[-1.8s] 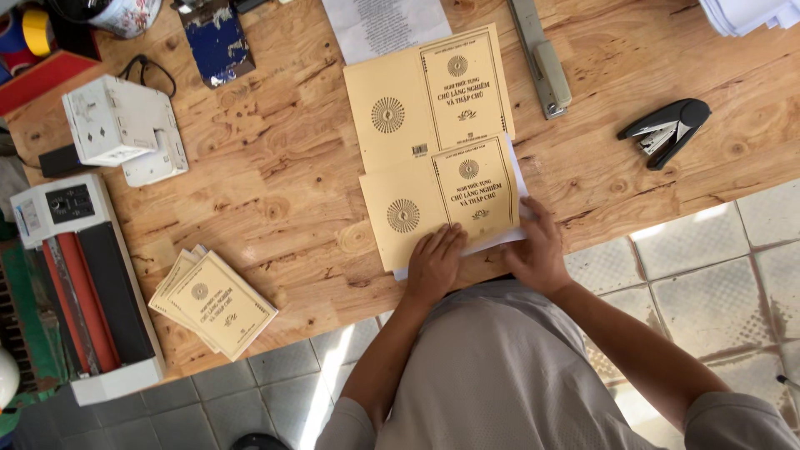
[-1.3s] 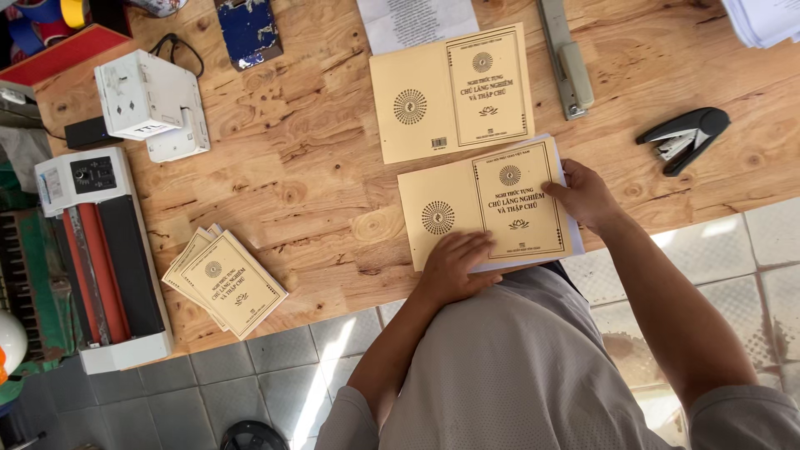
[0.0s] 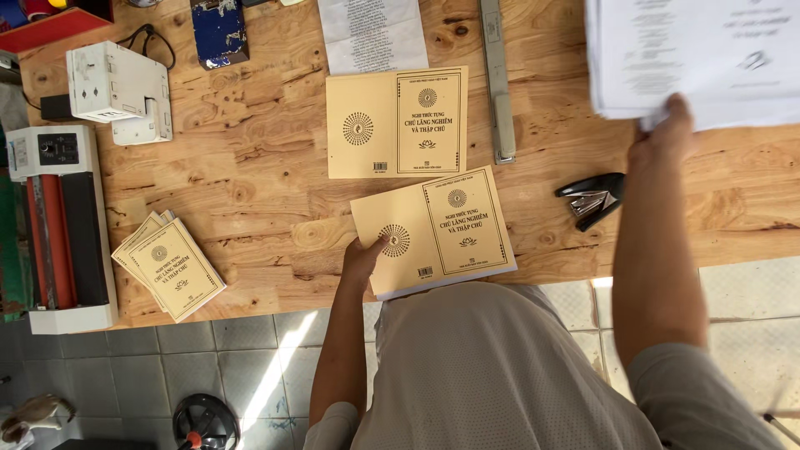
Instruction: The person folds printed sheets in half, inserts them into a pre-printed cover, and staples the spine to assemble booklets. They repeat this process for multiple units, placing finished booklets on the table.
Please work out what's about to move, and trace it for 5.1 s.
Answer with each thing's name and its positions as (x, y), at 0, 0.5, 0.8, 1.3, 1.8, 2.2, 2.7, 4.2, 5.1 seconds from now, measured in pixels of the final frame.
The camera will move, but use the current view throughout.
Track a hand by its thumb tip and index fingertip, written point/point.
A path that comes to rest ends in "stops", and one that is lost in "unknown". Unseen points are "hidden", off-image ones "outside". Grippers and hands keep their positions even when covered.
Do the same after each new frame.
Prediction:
yellow booklet cover with white inner pages: (432, 233) (432, 237) (417, 244) (427, 233) (424, 236) (425, 241) (434, 245) (424, 216) (417, 210)
stack of white printed sheets: (700, 58) (588, 73) (576, 111) stops
long-reach grey stapler: (496, 75) (496, 75) (496, 75) (470, 103) (333, 30) outside hidden hidden hidden
left hand: (390, 232)/(387, 228) (388, 238)/(386, 238) (372, 247)/(370, 243) (382, 227)/(382, 223) (382, 230)/(388, 229) (388, 238)/(395, 238) (394, 243)/(398, 244) (362, 232)/(344, 211) (361, 232)/(346, 217)
right hand: (684, 77)/(686, 85) (573, 104)/(571, 111) (511, 143)/(522, 146) (502, 128)/(518, 128) (406, 79)/(420, 80) outside unknown

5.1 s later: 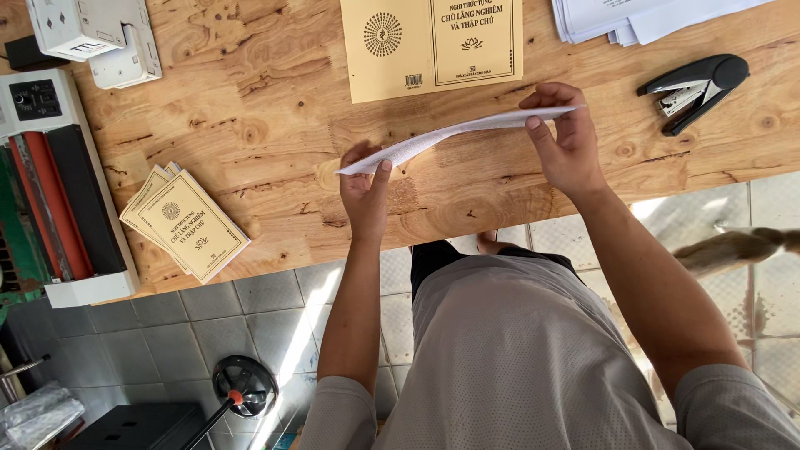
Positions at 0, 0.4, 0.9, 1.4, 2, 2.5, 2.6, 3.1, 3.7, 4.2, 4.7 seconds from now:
yellow booklet cover with white inner pages: (456, 129) (459, 124) (461, 130) (452, 157) (461, 167) (458, 162) (457, 163) (459, 160) (459, 164) stops
left hand: (388, 165)/(370, 148) (395, 157)/(385, 142) (429, 181)/(422, 169) (436, 186)/(436, 172) (449, 187)/(440, 165) (450, 171)/(429, 164) (446, 171)/(421, 166) (441, 169)/(422, 160) (439, 173)/(424, 170) (446, 177)/(419, 159) (506, 216)/(472, 148)
right hand: (529, 121)/(541, 96) (528, 116)/(531, 101) (505, 162)/(510, 144) (469, 201)/(482, 158) (478, 191)/(476, 148) (464, 161)/(474, 107) (465, 161)/(473, 109) (467, 160)/(476, 108) (464, 160)/(472, 113) (467, 163)/(476, 117) (545, 131)/(580, 96)

